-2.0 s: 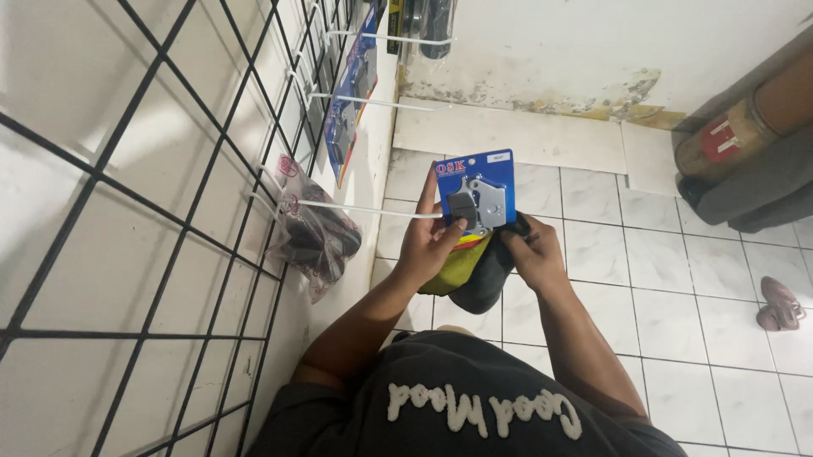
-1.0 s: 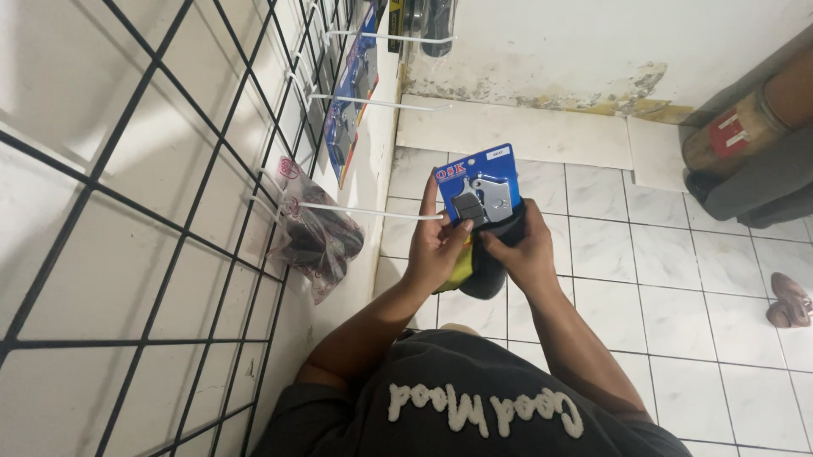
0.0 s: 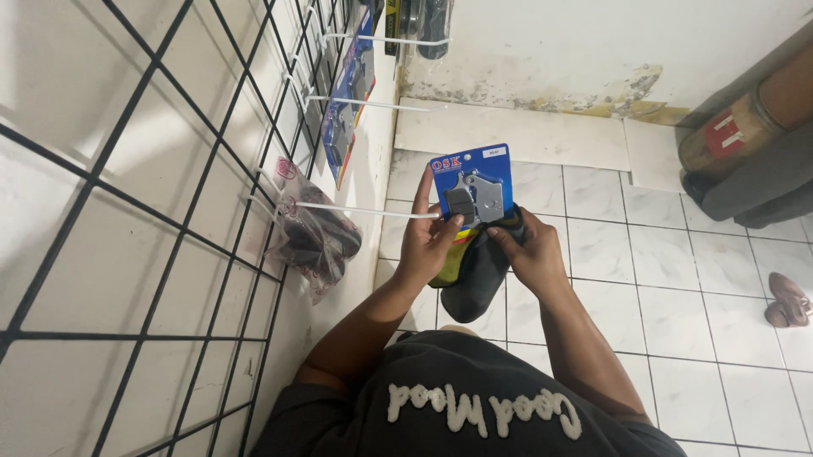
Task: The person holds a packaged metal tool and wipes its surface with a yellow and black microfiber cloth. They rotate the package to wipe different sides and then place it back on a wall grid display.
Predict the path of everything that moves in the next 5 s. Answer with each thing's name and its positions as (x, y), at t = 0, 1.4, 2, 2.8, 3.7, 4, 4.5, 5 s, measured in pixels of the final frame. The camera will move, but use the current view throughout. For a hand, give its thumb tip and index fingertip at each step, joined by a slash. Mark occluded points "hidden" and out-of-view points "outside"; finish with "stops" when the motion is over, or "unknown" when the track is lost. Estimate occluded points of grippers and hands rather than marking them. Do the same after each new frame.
blue carded brake pad package: (473, 189) (473, 188) (473, 188) (472, 193) (480, 193) (467, 192) (481, 207) (475, 220)
left hand: (460, 219)/(425, 167) (459, 222)/(425, 170) (460, 223)/(428, 170) (453, 220)/(428, 167) (459, 225)/(432, 170) (451, 223)/(424, 172) (455, 233)/(448, 177) (450, 241)/(463, 194)
right hand: (483, 233)/(493, 224) (491, 227)/(495, 230) (470, 237)/(488, 224) (494, 226)/(492, 237) (504, 213)/(500, 220) (491, 224)/(489, 229) (508, 206)/(508, 218) (494, 223)/(505, 228)

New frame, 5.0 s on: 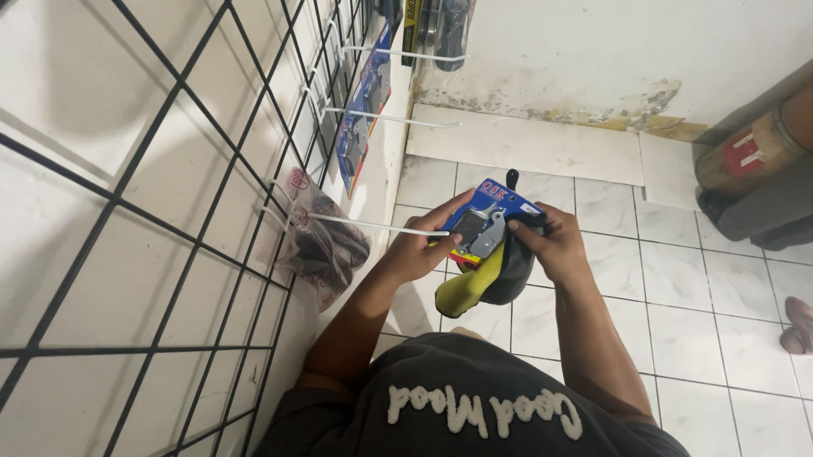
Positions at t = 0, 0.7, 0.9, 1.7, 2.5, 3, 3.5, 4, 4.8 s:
blue carded brake pad package: (483, 221) (473, 200) (478, 203) (477, 207) (479, 210) (484, 214) (474, 208) stops
yellow and black microfiber cloth: (494, 267) (477, 257) (483, 258) (504, 274) (518, 259) (492, 261) (494, 258) (492, 253) (487, 263)
left hand: (457, 241)/(472, 195) (465, 229)/(409, 172) (471, 233)/(423, 174) (472, 232)/(423, 172) (471, 236)/(426, 173) (473, 240)/(426, 175) (468, 232)/(420, 171) (473, 238)/(422, 179) (472, 239)/(421, 179)
right hand: (502, 225)/(512, 230) (487, 216)/(494, 216) (494, 216)/(502, 218) (495, 235)/(507, 222) (513, 220)/(526, 205) (522, 198)/(563, 191) (524, 247)/(519, 184) (507, 230)/(524, 184) (501, 226)/(506, 216)

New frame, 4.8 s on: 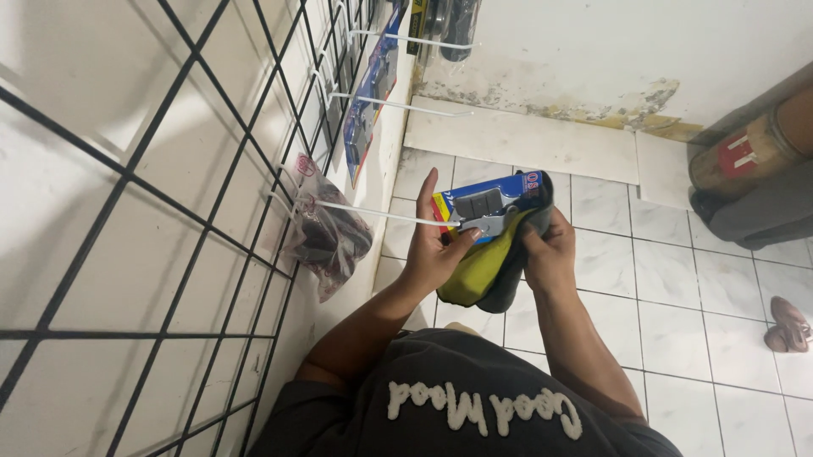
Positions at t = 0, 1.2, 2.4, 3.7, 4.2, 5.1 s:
blue carded brake pad package: (486, 207) (492, 215) (491, 222) (494, 226) (492, 221) (492, 229)
yellow and black microfiber cloth: (495, 260) (505, 263) (510, 260) (516, 263) (514, 257) (533, 241)
left hand: (484, 236)/(434, 173) (484, 241)/(450, 175) (483, 242)/(456, 174) (487, 247)/(468, 178) (479, 241)/(452, 176) (493, 248)/(496, 226)
right hand: (512, 224)/(517, 214) (534, 225)/(535, 222) (528, 234)/(528, 223) (549, 202)/(539, 219) (548, 207)/(534, 221) (525, 220)/(534, 212)

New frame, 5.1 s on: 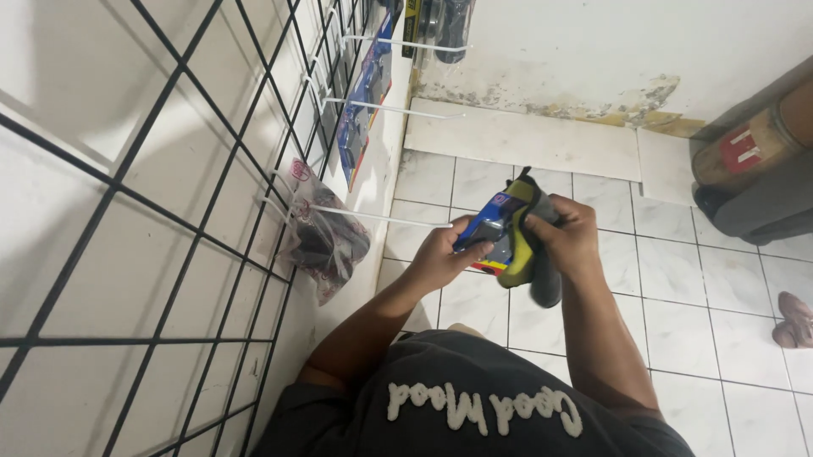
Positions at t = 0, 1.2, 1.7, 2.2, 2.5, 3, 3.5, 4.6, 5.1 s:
blue carded brake pad package: (489, 230) (489, 209) (495, 212) (492, 207) (495, 210) stops
yellow and black microfiber cloth: (531, 241) (489, 260) (488, 264) (485, 261) (492, 257) (488, 266) (493, 264) stops
left hand: (491, 249)/(494, 227) (476, 231)/(480, 222) (484, 239)/(485, 227) (475, 233)/(480, 211) (481, 238)/(485, 212) (476, 241)/(467, 189) (478, 238)/(469, 188) (478, 246)/(468, 197) (478, 247)/(467, 200)
right hand: (522, 221)/(531, 213) (493, 231)/(506, 216) (493, 229)/(512, 212) (487, 237)/(506, 207) (493, 231)/(509, 212) (489, 248)/(509, 213) (498, 253)/(512, 209) (510, 238)/(513, 229) (520, 229)/(518, 229)

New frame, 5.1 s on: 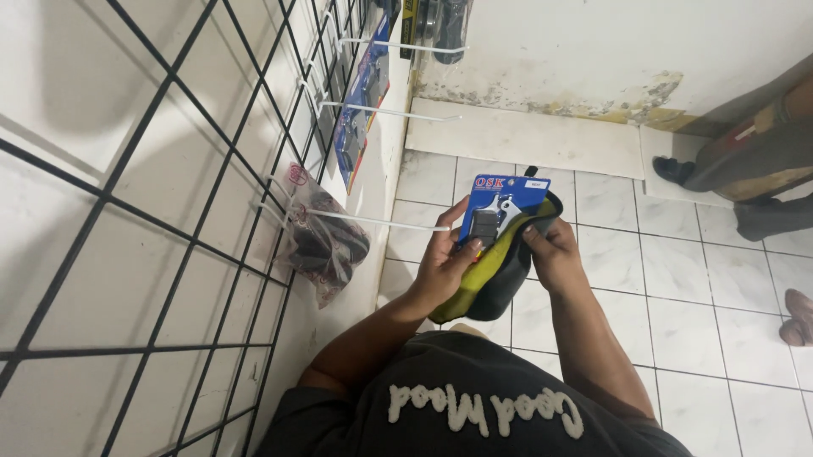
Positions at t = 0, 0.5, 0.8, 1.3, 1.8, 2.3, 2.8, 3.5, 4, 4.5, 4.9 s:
blue carded brake pad package: (499, 208) (502, 210) (507, 214) (501, 206) (498, 203) (500, 206) (486, 216) (481, 206) (491, 214) (498, 221) (501, 223)
yellow and black microfiber cloth: (497, 265) (499, 262) (504, 263) (498, 258) (497, 259) (509, 262) (514, 259) (498, 261) (515, 256) (504, 263) (504, 262)
left hand: (477, 246)/(467, 198) (479, 248)/(470, 201) (490, 252)/(486, 211) (482, 242)/(472, 197) (478, 238)/(463, 194) (493, 249)/(492, 220) (484, 232)/(483, 231) (473, 227)/(473, 227) (475, 226)/(481, 234) (475, 235)/(490, 228) (480, 240)/(493, 235)
right hand: (520, 227)/(518, 227) (531, 221)/(521, 229) (519, 221)/(519, 221) (512, 222)/(510, 217) (492, 243)/(504, 220) (528, 227)/(528, 229) (526, 220)/(537, 210) (494, 240)/(508, 227) (520, 227)/(532, 218) (508, 237)/(523, 218) (513, 236)/(527, 221)

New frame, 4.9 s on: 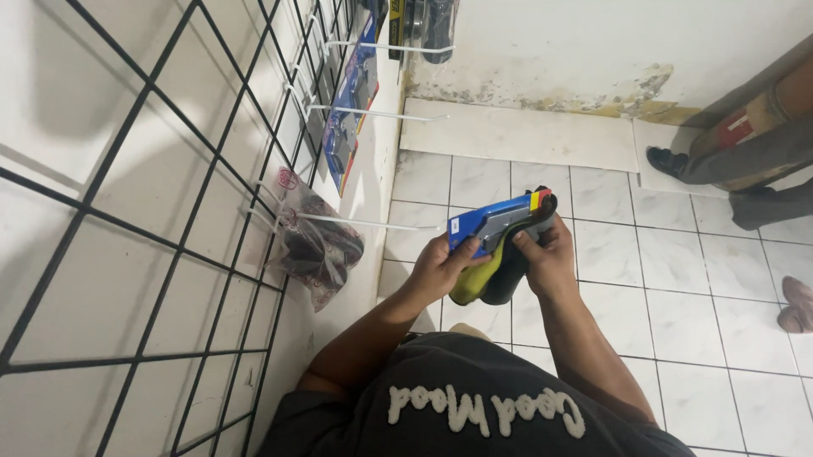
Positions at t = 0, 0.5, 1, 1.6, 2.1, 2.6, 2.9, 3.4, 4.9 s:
blue carded brake pad package: (493, 221) (492, 218) (494, 219) (494, 219) (495, 217) (495, 218) (490, 213) (494, 217) (525, 197)
yellow and black microfiber cloth: (498, 260) (493, 261) (493, 264) (494, 262) (489, 264) (492, 263) (489, 255) (488, 244) (520, 222)
left hand: (473, 239)/(485, 233) (476, 242)/(483, 243) (477, 239)/(476, 259) (476, 240)/(470, 264) (474, 239)/(468, 262) (475, 239)/(472, 263) (472, 231)/(470, 254) (473, 243)/(479, 254) (511, 229)/(513, 255)
right hand: (505, 234)/(519, 218) (495, 236)/(514, 215) (497, 238)/(519, 213) (487, 244)/(515, 216) (483, 243)/(517, 211) (479, 245)/(520, 204) (474, 251)/(517, 208) (484, 237)/(514, 193) (518, 225)/(553, 164)

